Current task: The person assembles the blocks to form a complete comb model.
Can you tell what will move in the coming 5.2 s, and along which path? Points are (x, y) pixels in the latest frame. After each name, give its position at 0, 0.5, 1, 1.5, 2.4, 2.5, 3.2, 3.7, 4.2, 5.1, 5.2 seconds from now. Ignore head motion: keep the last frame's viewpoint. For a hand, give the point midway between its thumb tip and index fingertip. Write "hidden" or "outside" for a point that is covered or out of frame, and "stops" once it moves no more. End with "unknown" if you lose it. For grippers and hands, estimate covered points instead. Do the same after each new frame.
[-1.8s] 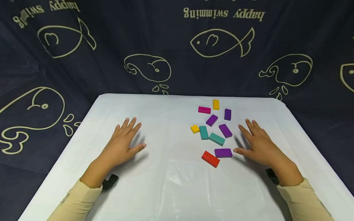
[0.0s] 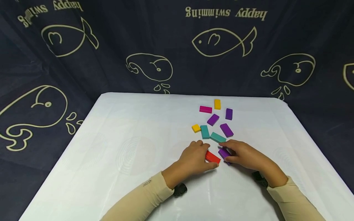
red rectangular block: (212, 158) (212, 158) (212, 158) (202, 149) (173, 115) (172, 115) (175, 114) stops
purple rectangular block: (225, 155) (226, 157) (226, 157) (226, 158) (226, 158) (225, 158) (226, 158) (226, 158) (219, 153) (185, 128) (182, 127)
left hand: (213, 157) (212, 159) (212, 159) (203, 151) (173, 114) stops
right hand: (223, 154) (225, 158) (227, 159) (226, 159) (226, 160) (226, 160) (225, 159) (226, 160) (220, 154) (184, 128) (182, 127)

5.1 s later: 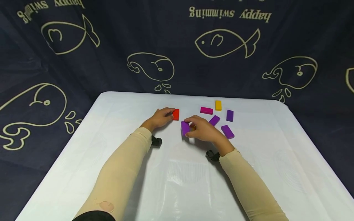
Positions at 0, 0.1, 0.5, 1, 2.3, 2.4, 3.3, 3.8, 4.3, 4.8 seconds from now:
purple rectangular block: (186, 129) (183, 128) (177, 127) (176, 126) stops
left hand: (174, 113) (174, 113) (174, 113) (174, 113) (174, 113) (174, 114) (173, 122) stops
right hand: (185, 129) (183, 128) (177, 126) (176, 127) (175, 126) (175, 126) (175, 125) (188, 123) (204, 127) (205, 132)

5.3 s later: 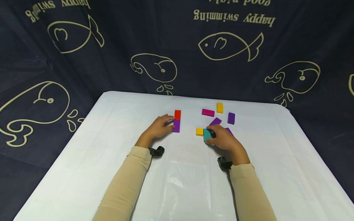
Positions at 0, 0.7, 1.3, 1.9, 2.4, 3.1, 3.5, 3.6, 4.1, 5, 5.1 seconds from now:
teal rectangular block: (207, 135) (207, 135) (204, 133) (190, 133) (179, 134) (176, 137) stops
right hand: (207, 135) (207, 135) (205, 133) (190, 132) (179, 133) (174, 136) (174, 137) (174, 137) (175, 137) stops

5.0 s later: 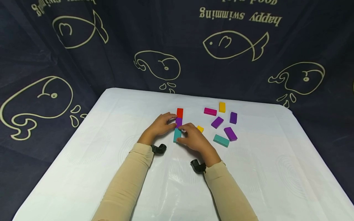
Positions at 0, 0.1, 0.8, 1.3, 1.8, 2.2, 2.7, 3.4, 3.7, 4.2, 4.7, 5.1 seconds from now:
small yellow square block: (200, 129) (200, 129) (198, 130) (199, 130) (197, 132) (197, 132) (197, 131) (188, 133) (187, 134) (186, 133) (188, 137) (188, 138)
right hand: (178, 134) (179, 133) (195, 129) (199, 131) (199, 132) (197, 133) (197, 132) (192, 132) (191, 131) (187, 134) (188, 138) (190, 139)

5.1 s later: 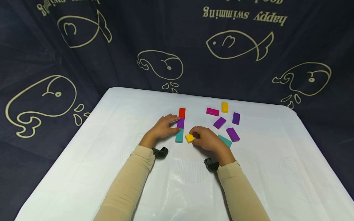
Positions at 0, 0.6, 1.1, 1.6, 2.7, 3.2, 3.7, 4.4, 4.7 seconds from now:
small yellow square block: (190, 138) (188, 141) (181, 146) stops
right hand: (192, 139) (190, 142) (183, 148) (181, 149) (180, 148) (182, 146) (214, 137) (225, 142) (223, 144)

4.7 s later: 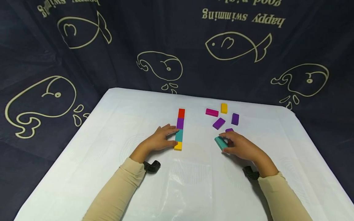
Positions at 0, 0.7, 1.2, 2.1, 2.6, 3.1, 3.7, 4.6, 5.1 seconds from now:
teal rectangular block: (221, 143) (221, 144) (220, 146) (217, 144) (204, 144) (189, 147) (180, 155) (177, 158) (177, 157)
right hand: (222, 144) (222, 145) (222, 147) (220, 146) (206, 146) (192, 148) (182, 155) (180, 159) (178, 159)

